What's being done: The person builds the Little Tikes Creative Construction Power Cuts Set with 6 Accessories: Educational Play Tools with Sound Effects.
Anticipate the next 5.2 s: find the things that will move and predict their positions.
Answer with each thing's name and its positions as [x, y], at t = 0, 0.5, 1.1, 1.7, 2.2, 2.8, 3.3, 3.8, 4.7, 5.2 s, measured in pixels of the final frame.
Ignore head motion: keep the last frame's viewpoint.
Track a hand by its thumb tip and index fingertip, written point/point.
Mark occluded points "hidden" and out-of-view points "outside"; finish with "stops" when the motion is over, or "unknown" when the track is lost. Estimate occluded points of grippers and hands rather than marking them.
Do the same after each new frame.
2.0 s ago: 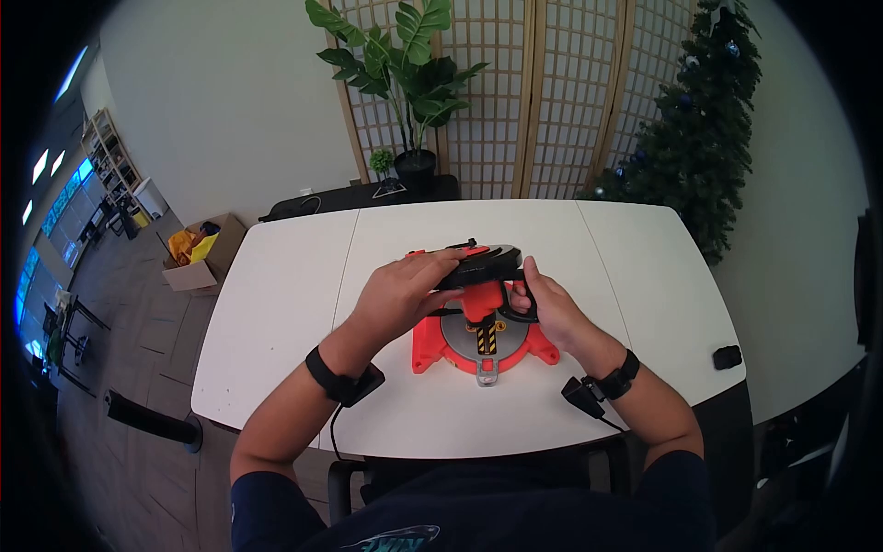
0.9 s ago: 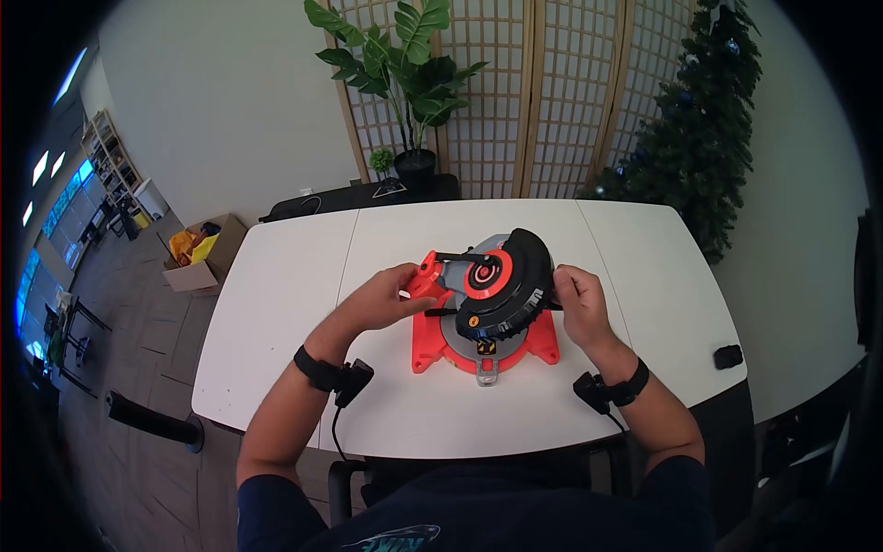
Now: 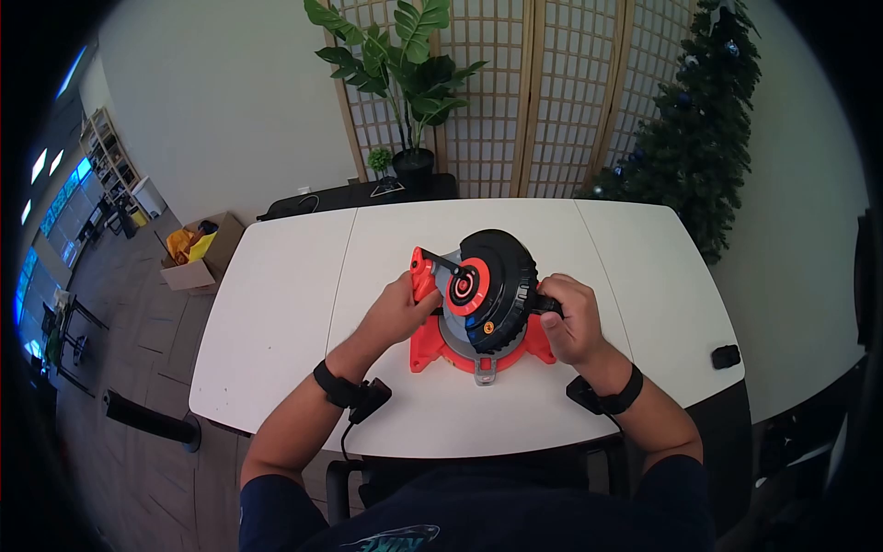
black and orange toy saw head: [486, 288] [487, 293] [500, 254] [491, 246] [491, 243] [491, 251] [491, 248] [488, 248] [490, 262] [490, 265]
orange and gray toy saw base: [483, 351] [483, 351] [483, 351] [483, 351] [483, 351] [483, 351] [485, 327] stops
left hand: [439, 290]/[425, 289] [442, 294]/[433, 276] [455, 293]/[443, 264] [472, 274]/[467, 236] [475, 272]/[468, 239] [477, 286]/[474, 244] [480, 291]/[473, 243] [473, 282]/[472, 237] [472, 283]/[472, 257] [470, 280]/[471, 259]
right hand: [534, 312]/[542, 306] [525, 312]/[554, 305] [536, 232]/[556, 245] [499, 234]/[529, 222] [497, 229]/[524, 215] [499, 242]/[527, 228] [503, 238]/[525, 222] [506, 242]/[522, 223] [501, 258]/[531, 249] [501, 265]/[532, 255]

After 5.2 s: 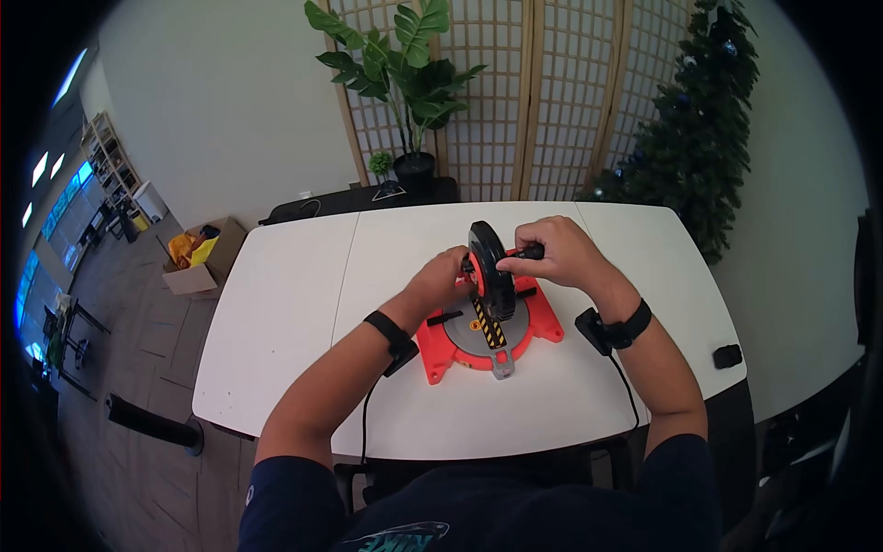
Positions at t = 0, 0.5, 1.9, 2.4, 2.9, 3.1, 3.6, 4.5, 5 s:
black and orange toy saw head: [493, 268] [494, 273] [498, 306] [496, 297] [496, 286] [496, 277] stops
left hand: [472, 283]/[473, 262] [473, 287]/[472, 263] [456, 301]/[469, 254] [451, 304]/[463, 250] [453, 302]/[462, 247] [454, 300]/[461, 245] [458, 326]/[446, 269] [445, 369]/[433, 298] [441, 357]/[439, 291]
right hand: [503, 267]/[534, 257] [505, 280]/[538, 264] [518, 360]/[538, 327] [521, 341]/[540, 312] [516, 314]/[538, 287] [513, 293]/[538, 268] [523, 291]/[539, 254] [538, 339]/[517, 280] [537, 340]/[519, 287]

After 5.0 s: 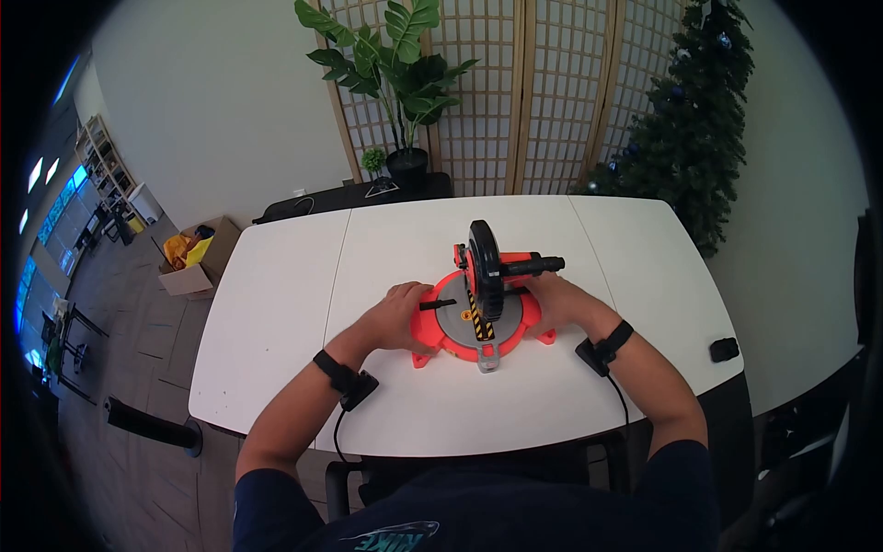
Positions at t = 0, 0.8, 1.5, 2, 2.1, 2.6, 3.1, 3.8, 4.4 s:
small black screw knob: hidden hidden hidden [440, 252] [434, 253] [444, 314] [478, 357] [542, 297] [538, 298]
left hand: [433, 352]/[429, 286] [436, 254]/[444, 239] [453, 254]/[462, 247] [438, 235]/[427, 238] [432, 233]/[421, 247] [444, 287]/[430, 306] [471, 364]/[467, 348] [433, 348]/[417, 282] [439, 350]/[420, 279]
right hand: [529, 333]/[510, 281] [530, 335]/[515, 282] [530, 336]/[514, 282] [528, 336]/[514, 283] [526, 337]/[514, 283] [509, 353]/[518, 328] [471, 373]/[482, 353] [529, 292]/[537, 311] [531, 271]/[520, 287]

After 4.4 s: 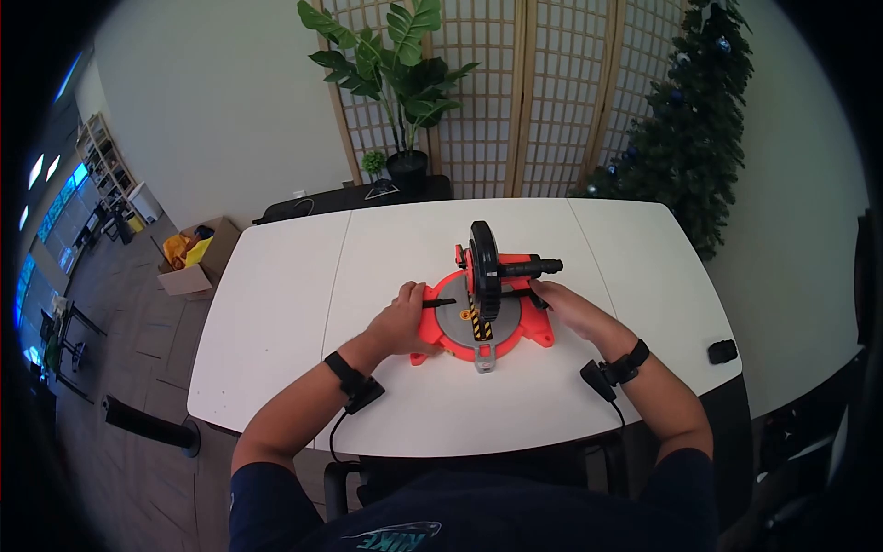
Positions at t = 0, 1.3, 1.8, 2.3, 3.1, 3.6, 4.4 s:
black and orange toy saw head: [488, 268] [484, 257] [483, 257] [483, 257] [481, 254] [480, 250] [477, 245]
small black screw knob: [538, 299] [517, 281] [508, 367] [495, 374] [493, 373] stops
right hand: [532, 272]/[520, 289] [516, 283]/[515, 290] [501, 350]/[502, 361] [492, 356]/[489, 371] [489, 359]/[486, 365] stops

